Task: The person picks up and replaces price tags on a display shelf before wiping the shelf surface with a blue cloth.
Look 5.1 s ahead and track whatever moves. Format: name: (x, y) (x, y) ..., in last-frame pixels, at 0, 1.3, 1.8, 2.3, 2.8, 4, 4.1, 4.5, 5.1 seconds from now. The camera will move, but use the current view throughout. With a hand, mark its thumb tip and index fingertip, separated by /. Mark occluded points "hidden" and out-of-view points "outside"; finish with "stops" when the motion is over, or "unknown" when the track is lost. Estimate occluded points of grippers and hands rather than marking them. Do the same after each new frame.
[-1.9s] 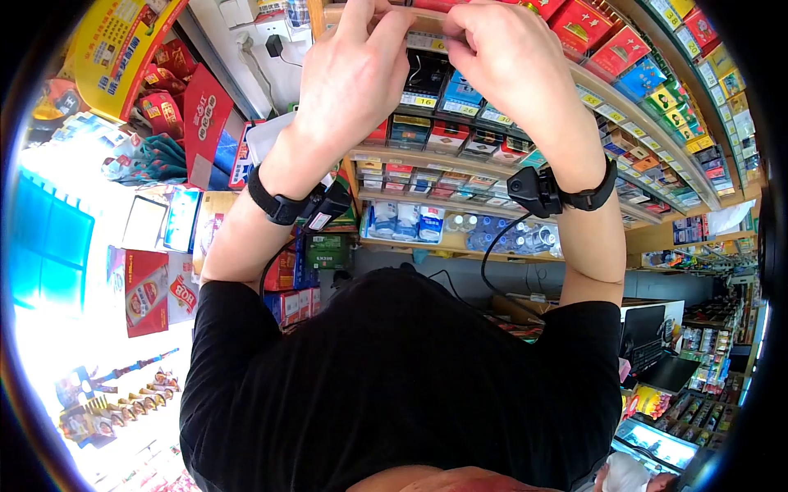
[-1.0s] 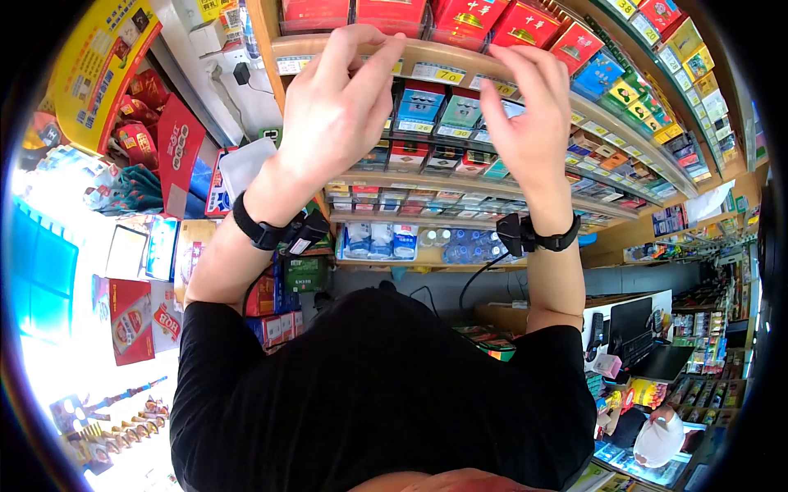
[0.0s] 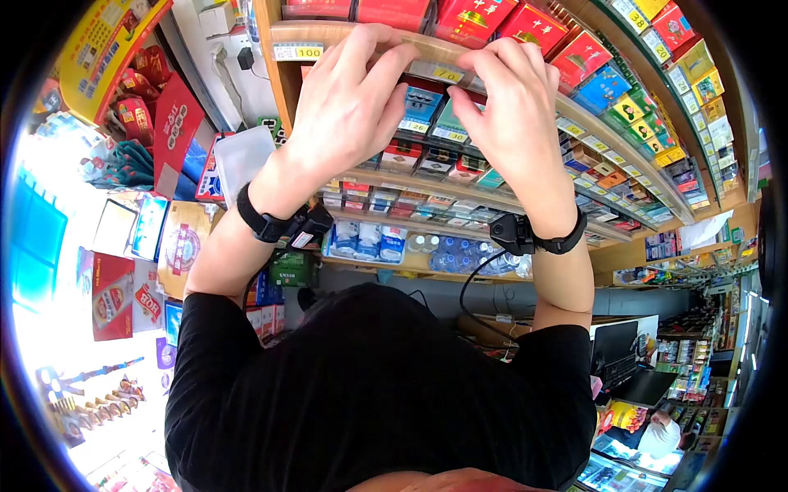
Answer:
left hand: (396, 81)/(414, 51) (407, 84)/(428, 48) (410, 84)/(434, 50) (417, 79)/(425, 46) stops
right hand: (458, 89)/(465, 66) (464, 79)/(471, 69) (464, 82)/(471, 69) (463, 84)/(470, 66) (458, 85)/(468, 67) (473, 85)/(479, 69) (474, 86)/(479, 70) (474, 89)/(479, 70) (501, 95)/(511, 64)

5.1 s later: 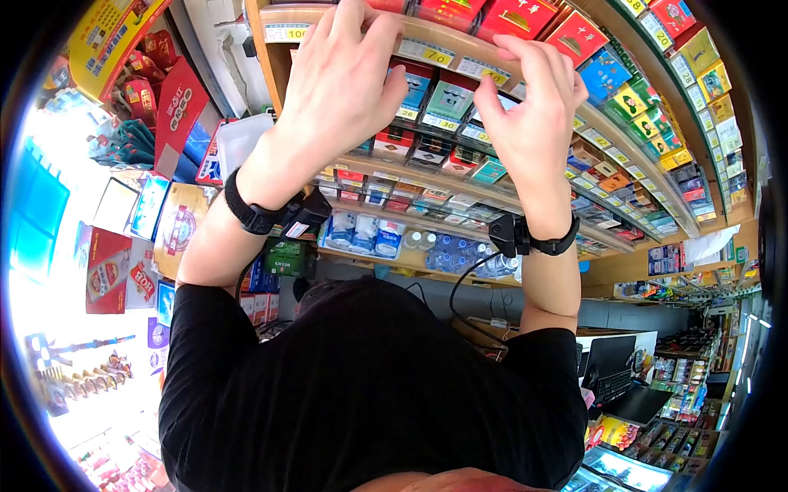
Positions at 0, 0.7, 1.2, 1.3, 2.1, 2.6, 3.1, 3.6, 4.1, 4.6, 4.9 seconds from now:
left hand: (395, 62)/(406, 27) (423, 71)/(473, 27) (423, 87)/(474, 47) (422, 90)/(474, 49) (422, 103)/(465, 60) (422, 109)/(466, 63) (425, 105)/(468, 60) (427, 106)/(468, 57) (426, 105)/(468, 54) (450, 90)/(466, 53) (458, 82)/(462, 56)
right hand: (487, 76)/(495, 42) (509, 97)/(515, 62) (512, 105)/(526, 67) (513, 103)/(529, 66) (522, 101)/(521, 80) (514, 104)/(508, 75) (506, 92)/(506, 75) (514, 86)/(506, 76) (519, 88)/(518, 72) (531, 97)/(529, 76) (526, 100)/(525, 80)

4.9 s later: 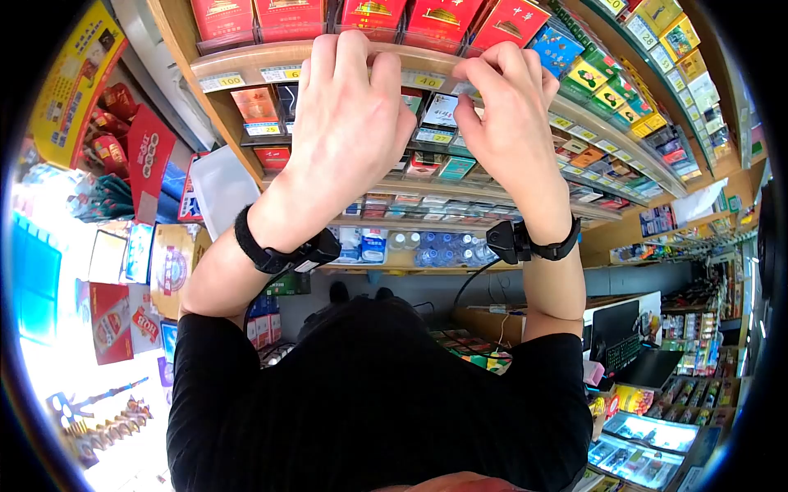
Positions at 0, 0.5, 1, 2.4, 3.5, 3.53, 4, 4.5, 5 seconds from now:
left hand: (391, 96)/(388, 70) (385, 94)/(389, 62) (383, 100)/(390, 67) (393, 74)/(389, 61) (390, 77)/(401, 58) (387, 76)/(401, 58) (382, 82)/(404, 60) (384, 80)/(403, 63) (390, 81)/(407, 61)
right hand: (468, 98)/(462, 78) (461, 97)/(462, 83) (461, 104)/(459, 81) (457, 105)/(458, 82) (457, 104)/(457, 80) (457, 104)/(456, 80) (445, 109)/(451, 78) (450, 89)/(448, 78) (454, 89)/(451, 78)

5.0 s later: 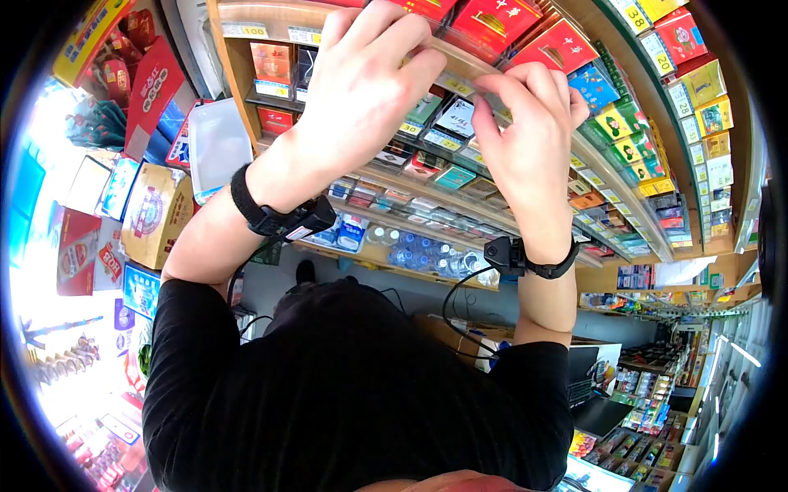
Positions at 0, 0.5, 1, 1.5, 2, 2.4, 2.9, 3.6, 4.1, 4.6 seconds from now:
white and yellow price tag marked 55: (494, 105) (494, 105) (494, 105) (494, 105) (494, 105) (494, 105) (494, 105) (502, 111) (504, 112) (551, 127)
left hand: (420, 72)/(444, 57) (418, 65)/(442, 48) (471, 99)/(510, 82) (453, 105)/(498, 88) (452, 105)/(494, 93) (453, 108)/(494, 92) (469, 109)/(501, 89) (472, 100)/(495, 88) (469, 106)/(495, 85) (471, 111)/(498, 87)
right hand: (481, 99)/(482, 87) (532, 124)/(541, 99) (539, 135)/(548, 109) (527, 139)/(544, 112) (517, 134)/(532, 117) (518, 129)/(531, 118) (519, 121)/(531, 112) (517, 127)/(523, 112) (520, 115)/(528, 113) (581, 131)/(575, 124)

